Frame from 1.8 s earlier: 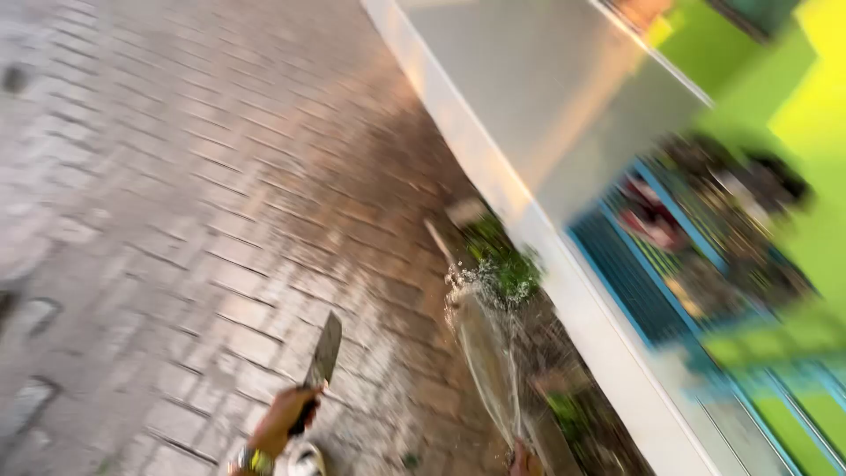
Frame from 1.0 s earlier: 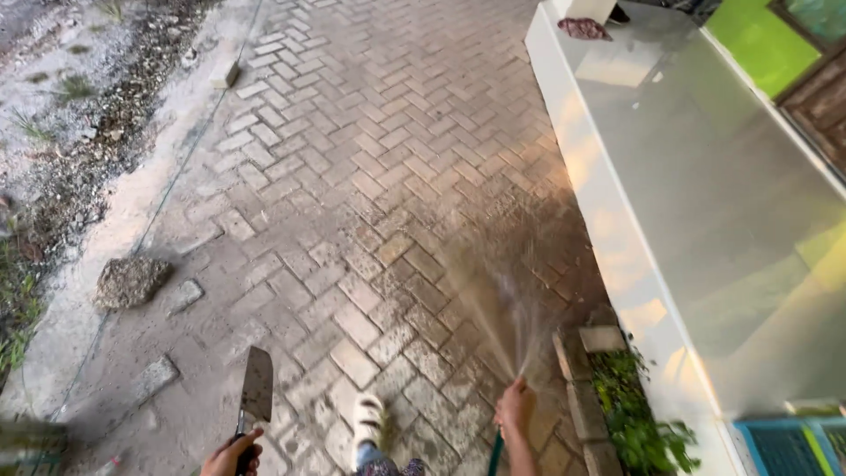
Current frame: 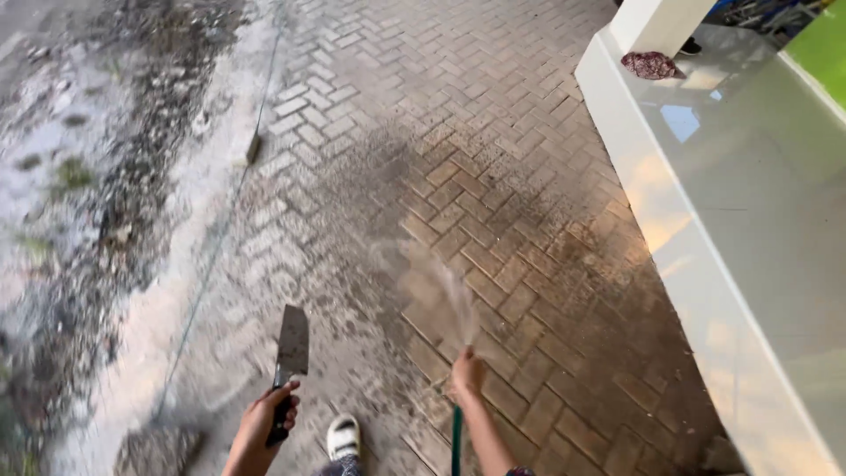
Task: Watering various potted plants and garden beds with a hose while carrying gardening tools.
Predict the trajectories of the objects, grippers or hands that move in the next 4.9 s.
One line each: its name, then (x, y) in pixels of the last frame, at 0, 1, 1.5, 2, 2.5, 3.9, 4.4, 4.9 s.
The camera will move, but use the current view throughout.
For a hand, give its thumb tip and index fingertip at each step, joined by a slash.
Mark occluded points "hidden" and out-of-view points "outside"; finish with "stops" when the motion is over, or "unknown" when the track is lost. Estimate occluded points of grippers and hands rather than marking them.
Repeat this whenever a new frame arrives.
large knife with black handle: (288, 364) (186, 174) (164, 49) (172, 29) outside outside outside outside
green garden hose: (456, 436) (354, 204) (322, 111) (347, 79) hidden outside outside outside
left hand: (285, 384)/(296, 383) (187, 195)/(197, 200) (162, 63)/(174, 71) (168, 37)/(180, 47) outside outside outside outside
right hand: (472, 344)/(457, 364) (343, 122)/(336, 140) (345, 37)/(338, 55) (365, 20)/(354, 36) outside outside outside outside

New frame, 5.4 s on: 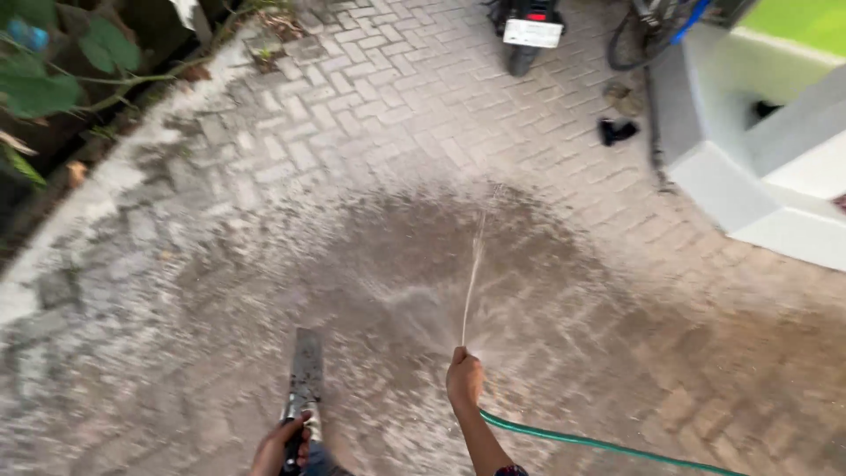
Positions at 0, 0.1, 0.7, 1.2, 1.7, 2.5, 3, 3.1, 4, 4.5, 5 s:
large knife with black handle: (304, 386) (284, 364) (223, 233) (258, 151) (258, 91) (272, 49) (312, 53) (324, 54) (388, 98) (405, 105) hidden
green garden hose: (582, 442) (555, 412) (467, 316) (473, 222) hidden hidden hidden hidden (473, 141) (530, 183) (468, 179)
left hand: (297, 414)/(309, 413) (283, 391)/(293, 390) (215, 254)/(227, 258) (255, 168)/(266, 174) (258, 100)/(267, 106) (276, 58)/(284, 64) (327, 62)/(328, 68) (341, 63)/(341, 68) (389, 124)/(392, 124) (399, 128)/(401, 134) unknown
right hand: (458, 346)/(452, 368) (422, 321)/(418, 337) (370, 205)/(365, 222) (405, 134)/(396, 150) (418, 117)/(420, 135) (409, 98)/(409, 116) (400, 74)/(398, 92) (398, 76)/(394, 93) (398, 91)/(395, 108) (429, 136)/(436, 148) (459, 180)/(456, 175)

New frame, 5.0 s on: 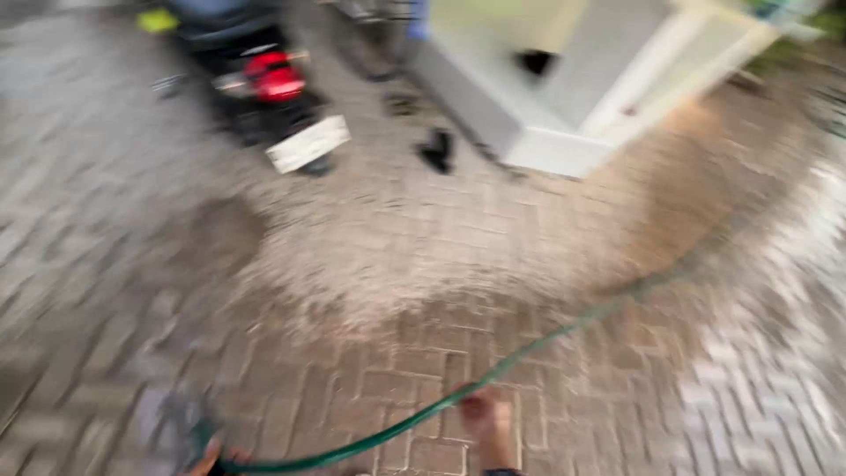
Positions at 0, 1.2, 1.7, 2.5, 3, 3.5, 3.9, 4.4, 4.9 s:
large knife with black handle: hidden (8, 312) (14, 334) (55, 389) (69, 358) outside outside outside outside
green garden hose: (489, 377) (417, 346) (347, 382) (179, 460) (179, 391) (217, 354) (219, 359) (217, 362) (202, 362)
right hand: (484, 389)/(470, 382) (286, 457)/(268, 470) (281, 422)/(286, 423) (88, 358)/(95, 375) (93, 319)/(107, 339) (132, 313)/(154, 319) (137, 306)/(162, 314) (129, 316)/(161, 325) (101, 319)/(133, 325)

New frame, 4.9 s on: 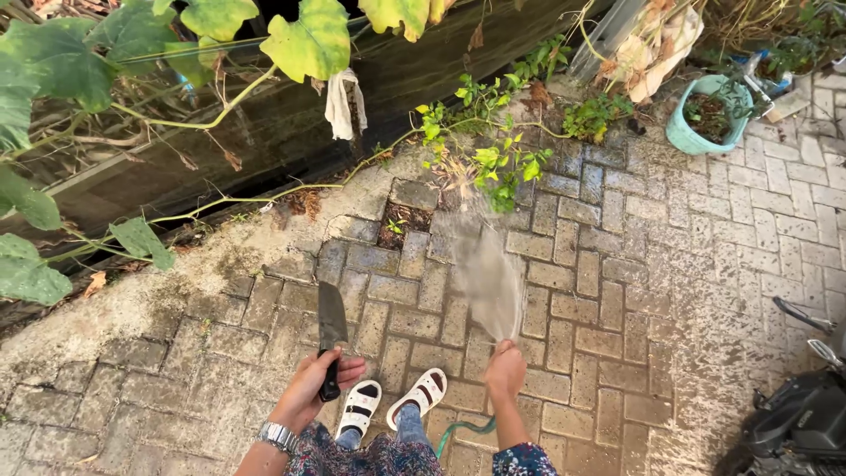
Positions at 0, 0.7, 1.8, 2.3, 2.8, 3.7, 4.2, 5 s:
green garden hose: (469, 427) (460, 424) (458, 424) (458, 426) (454, 421) (458, 414) stops

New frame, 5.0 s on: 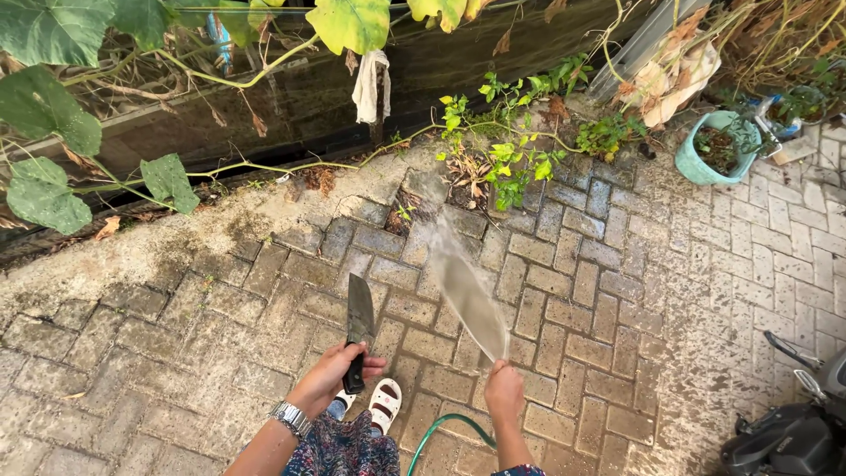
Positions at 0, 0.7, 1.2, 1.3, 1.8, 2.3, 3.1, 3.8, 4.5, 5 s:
large knife with black handle: (358, 325) (358, 325) (357, 324) (357, 324) (354, 326) (357, 328) (385, 327) (448, 306) (617, 278) (638, 253)
green garden hose: (452, 416) (452, 415) (456, 416) (457, 416) (460, 417) (464, 418) (473, 429) (548, 442) (706, 420) (694, 400)
left hand: (359, 341)/(363, 354) (358, 339)/(363, 352) (358, 339)/(362, 352) (356, 340)/(362, 351) (355, 341)/(360, 354) (357, 343)/(363, 357) (384, 339)/(389, 349) (443, 317)/(447, 327) (610, 286)/(613, 297) (638, 263)/(643, 272)
right hand: (502, 358)/(497, 380) (501, 363)/(495, 385) (513, 362)/(506, 382) (514, 361)/(508, 381) (527, 361)/(520, 379) (538, 362)/(532, 376) (544, 378)/(536, 391) (657, 395)/(630, 400) (743, 336)/(723, 347) (715, 319)/(702, 334)

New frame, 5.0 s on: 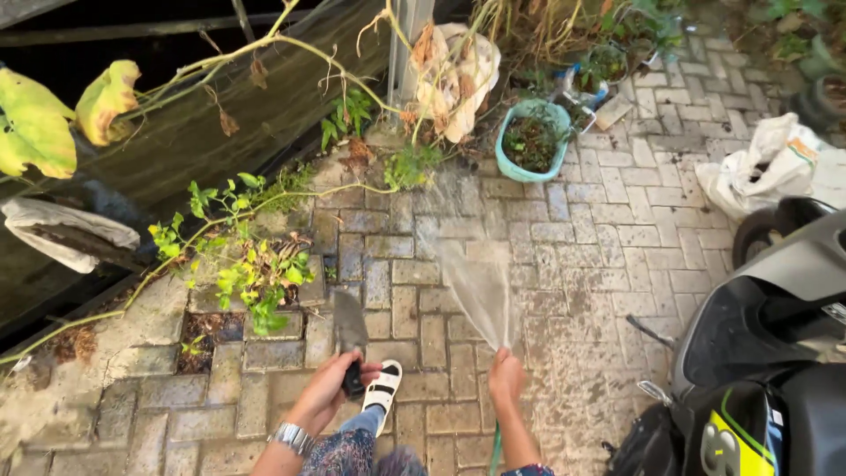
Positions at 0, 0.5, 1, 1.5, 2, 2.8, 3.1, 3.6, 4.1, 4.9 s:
large knife with black handle: (350, 336) (369, 313) (379, 308) (390, 307) (392, 309) (396, 309) (400, 307) (406, 304) (414, 300) (428, 304)
green garden hose: (497, 450) (512, 410) (523, 402) (532, 405) (538, 406) (549, 405) (550, 405) (552, 407) (555, 411) (560, 425)
left hand: (351, 350)/(362, 356) (371, 325)/(381, 332) (380, 319)/(391, 327) (390, 317)/(401, 324) (392, 319)/(405, 326) (396, 320)/(408, 325) (402, 320)/(413, 325) (409, 315)/(419, 320) (416, 311)/(427, 316) (430, 313)/(440, 322)
right hand: (503, 344)/(502, 360) (526, 312)/(519, 327) (533, 310)/(529, 325) (536, 311)/(535, 323) (538, 309)/(536, 325) (550, 321)/(548, 334) (550, 319)/(548, 336) (556, 319)/(553, 335) (559, 321)/(555, 337) (610, 343)/(600, 355)

